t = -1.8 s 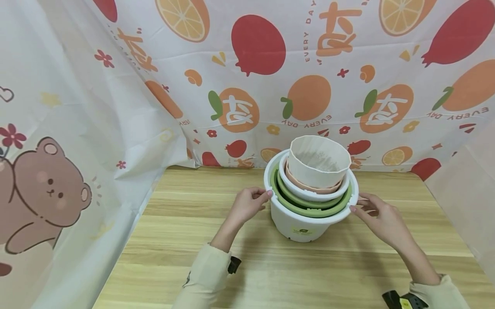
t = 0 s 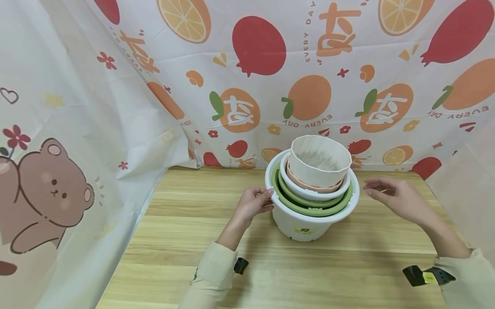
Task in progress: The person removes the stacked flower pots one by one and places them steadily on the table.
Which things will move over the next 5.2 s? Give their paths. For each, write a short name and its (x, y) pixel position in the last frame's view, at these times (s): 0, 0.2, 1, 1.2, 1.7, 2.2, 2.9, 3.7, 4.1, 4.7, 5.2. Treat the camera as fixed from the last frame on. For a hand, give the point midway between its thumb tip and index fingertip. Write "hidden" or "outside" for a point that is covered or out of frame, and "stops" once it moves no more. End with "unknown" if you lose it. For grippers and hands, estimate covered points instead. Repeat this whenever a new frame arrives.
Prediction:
cream faceted flower pot: (319, 162) (319, 162) (319, 162) (319, 162) (319, 161) (320, 162) (321, 162) (326, 156) (333, 146) (358, 138) (381, 143)
right hand: (354, 189) (355, 182) (342, 154) (340, 152) (333, 158) (334, 158) (337, 158) (346, 146) (356, 135) (388, 130) (412, 135)

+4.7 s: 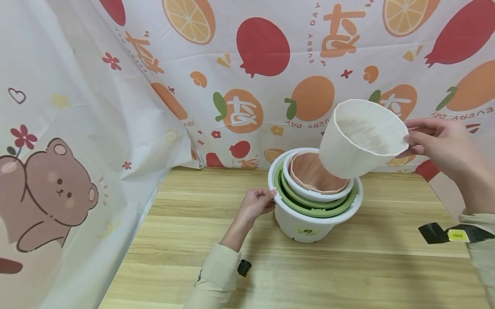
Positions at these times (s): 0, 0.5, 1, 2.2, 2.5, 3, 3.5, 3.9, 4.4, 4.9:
cream faceted flower pot: (362, 139) (385, 144) (395, 155) (385, 181) (377, 188) (368, 189) (366, 187) (365, 187) (364, 186) (363, 180)
right hand: (392, 130) (416, 136) (426, 149) (402, 179) (392, 188) (378, 191) (373, 190) (372, 191) (371, 189) (367, 186)

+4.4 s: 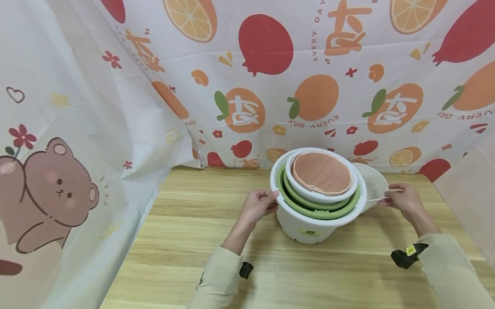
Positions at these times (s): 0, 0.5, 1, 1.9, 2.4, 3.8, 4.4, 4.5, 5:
right hand: (375, 190) (371, 187) (369, 182) (367, 164) (353, 159) (331, 163) (329, 167) stops

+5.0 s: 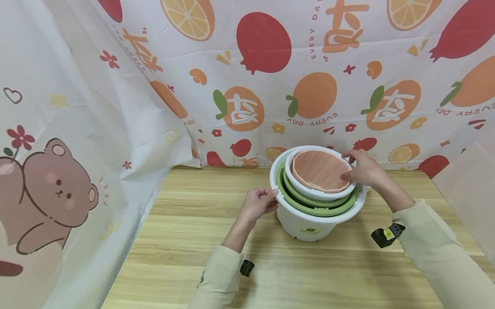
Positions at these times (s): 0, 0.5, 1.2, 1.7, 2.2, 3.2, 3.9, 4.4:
peach faceted flower pot: (321, 172) (322, 172) (322, 171) (323, 170) (324, 168) (326, 167) (331, 162) (340, 157)
right hand: (329, 167) (331, 167) (332, 165) (333, 164) (335, 162) (337, 159) (344, 153) (357, 145)

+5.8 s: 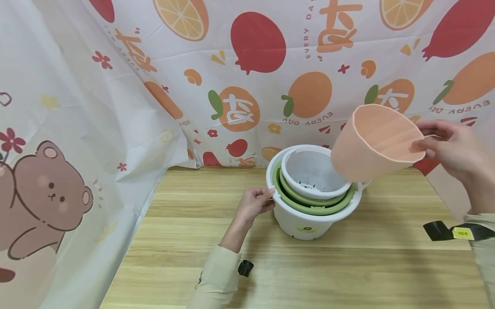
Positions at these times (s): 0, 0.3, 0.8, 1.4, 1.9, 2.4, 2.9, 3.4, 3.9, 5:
peach faceted flower pot: (375, 144) (385, 146) (399, 155) (405, 174) (400, 191) (391, 204) (381, 213) (374, 216) (371, 217) (369, 217)
right hand: (400, 134) (413, 137) (426, 148) (429, 168) (421, 186) (407, 198) (397, 209) (389, 213) stops

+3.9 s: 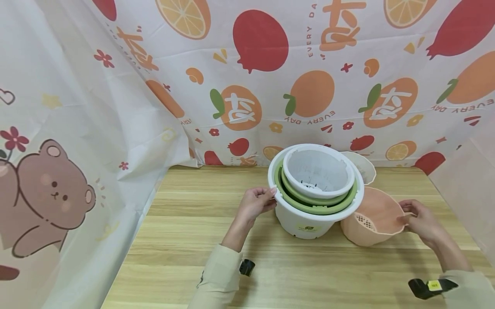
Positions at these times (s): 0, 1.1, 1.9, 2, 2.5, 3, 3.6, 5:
right hand: (386, 214) (389, 212) (388, 199) (387, 198) (382, 192) (375, 186) (365, 177) (339, 172)

